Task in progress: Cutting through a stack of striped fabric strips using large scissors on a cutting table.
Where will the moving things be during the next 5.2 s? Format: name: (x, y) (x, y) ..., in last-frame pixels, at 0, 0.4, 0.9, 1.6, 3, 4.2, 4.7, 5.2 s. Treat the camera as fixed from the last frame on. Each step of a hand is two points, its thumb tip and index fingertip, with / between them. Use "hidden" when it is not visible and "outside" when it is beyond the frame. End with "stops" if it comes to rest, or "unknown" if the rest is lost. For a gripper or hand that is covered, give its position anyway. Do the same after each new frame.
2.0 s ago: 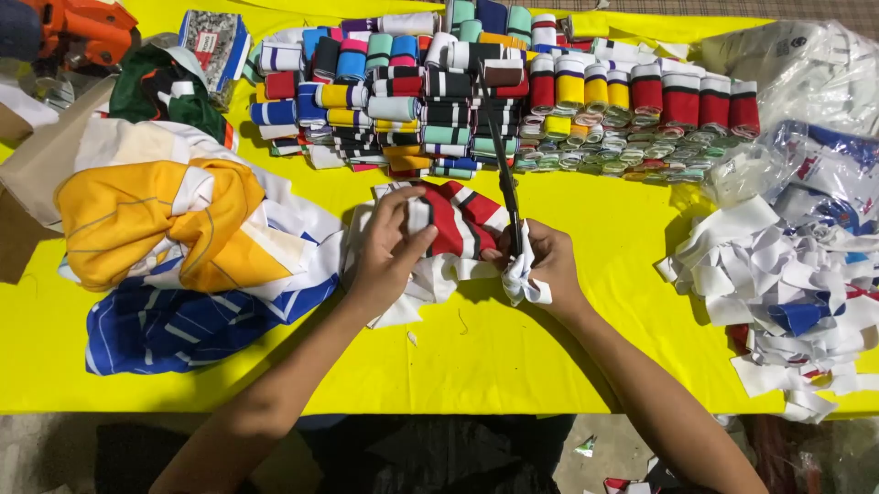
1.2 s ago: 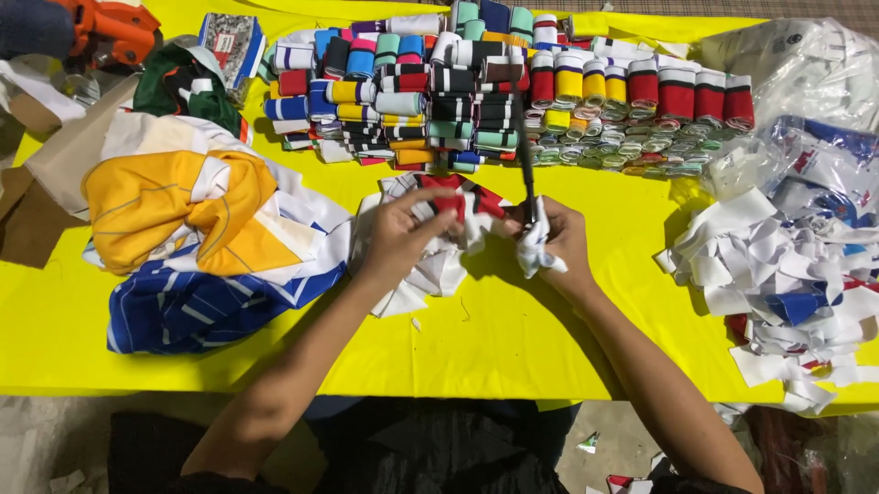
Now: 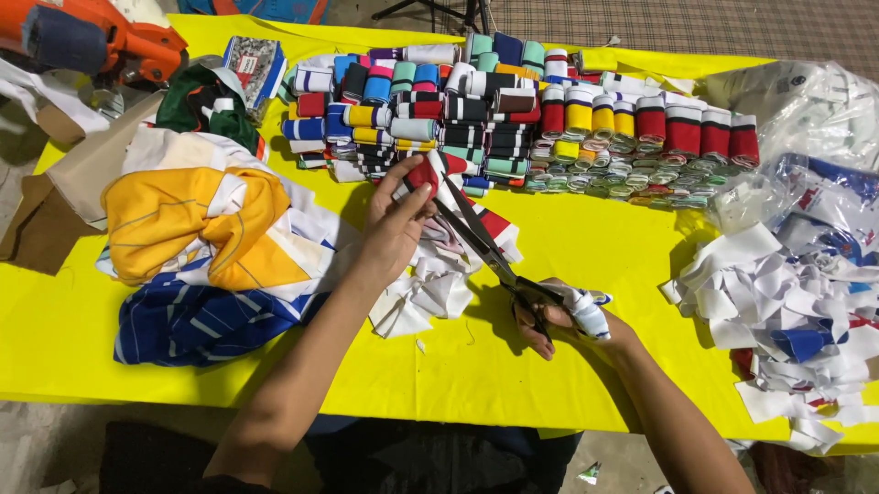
left hand: (427, 187)/(417, 155) (446, 206)/(429, 153) (441, 202)/(421, 148) (445, 212)/(423, 152) (448, 214)/(423, 150) (456, 222)/(424, 149) (454, 221)/(422, 148) (459, 231)/(425, 153)
right hand: (532, 320)/(512, 314) (516, 315)/(503, 309) (528, 312)/(520, 324) (523, 310)/(527, 321) (513, 309)/(531, 322) (521, 314)/(528, 316) stops

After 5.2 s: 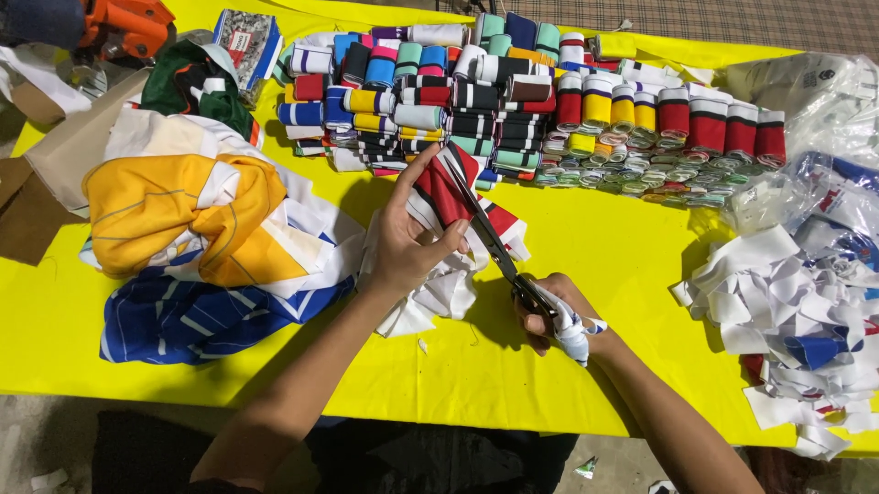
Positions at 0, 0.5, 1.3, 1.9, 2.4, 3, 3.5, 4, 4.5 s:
left hand: (464, 232)/(429, 148) (472, 235)/(433, 145) (473, 238)/(430, 145) (446, 207)/(425, 147) (459, 221)/(421, 143) (467, 233)/(431, 144) (466, 234)/(427, 142) (470, 237)/(429, 144) (472, 239)/(427, 143)

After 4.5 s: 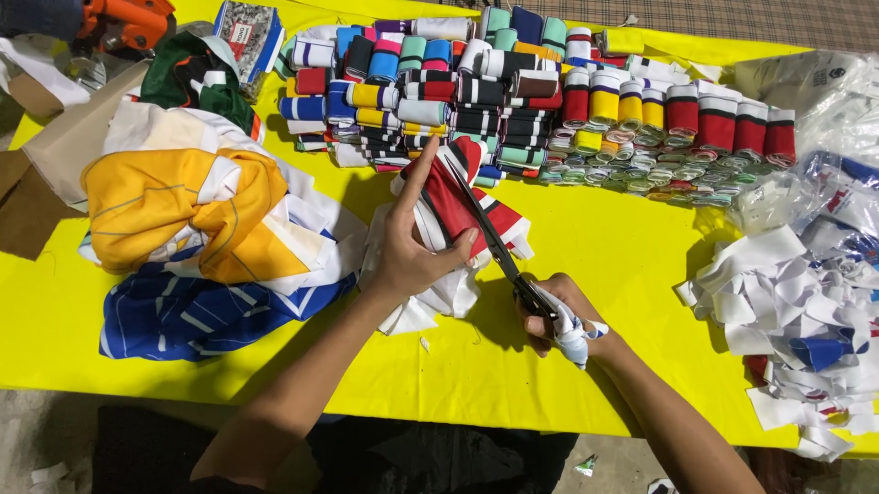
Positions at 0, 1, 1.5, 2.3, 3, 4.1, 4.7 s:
left hand: (475, 236)/(431, 139) (462, 220)/(426, 141) (467, 229)/(439, 144) (469, 231)/(438, 143) (472, 236)/(434, 141) (468, 221)/(431, 145) (469, 222)/(433, 141)

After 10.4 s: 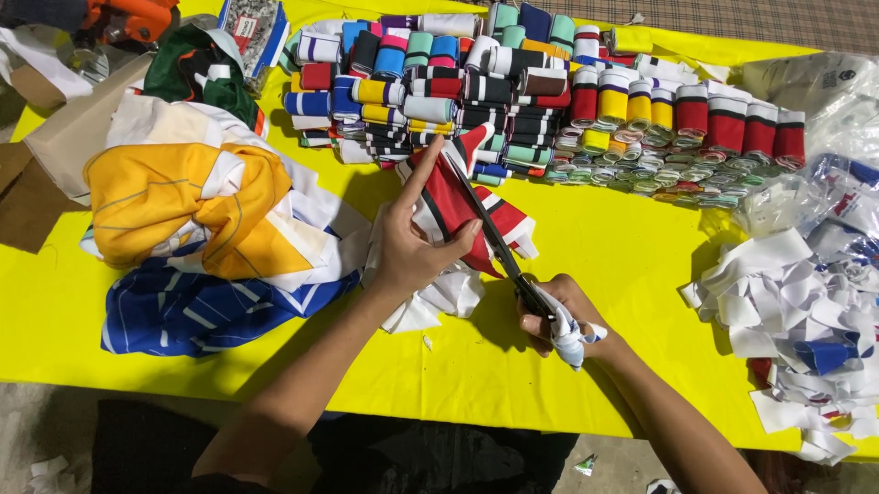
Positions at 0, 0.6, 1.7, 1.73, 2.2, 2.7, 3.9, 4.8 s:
left hand: (481, 231)/(441, 142) (463, 204)/(430, 133) (476, 224)/(440, 143) (476, 224)/(440, 142) (483, 233)/(442, 146) (481, 236)/(441, 145) (473, 214)/(434, 138) (475, 223)/(439, 141)

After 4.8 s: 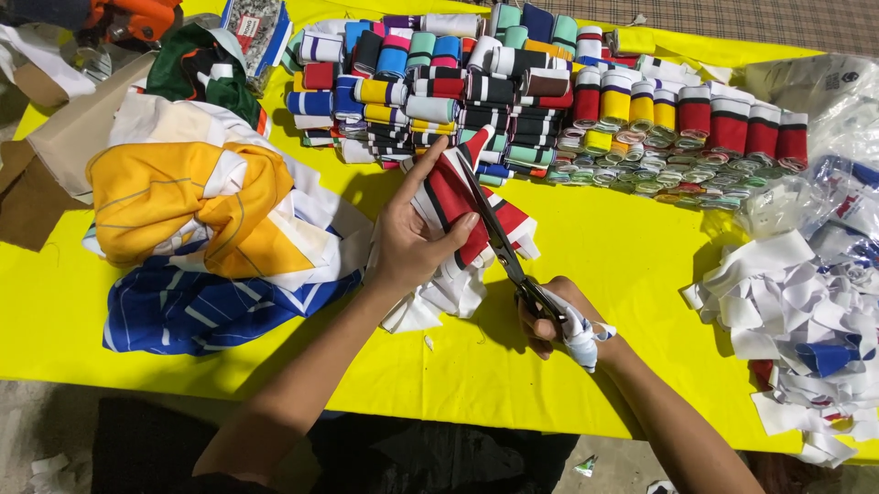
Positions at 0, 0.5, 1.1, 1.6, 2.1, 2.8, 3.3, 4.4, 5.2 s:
left hand: (479, 224)/(443, 142) (480, 229)/(448, 142) (479, 231)/(447, 140) (478, 231)/(448, 142) (478, 233)/(448, 144) (466, 210)/(433, 133) (474, 220)/(441, 140) (478, 220)/(445, 137) (428, 178)/(399, 132)
right hand: (528, 325)/(540, 336) (520, 324)/(540, 335) (522, 323)/(540, 334) (519, 322)/(539, 335) (516, 320)/(534, 336) (524, 324)/(540, 330) (523, 326)/(538, 334) (510, 316)/(527, 329) (518, 314)/(537, 334)

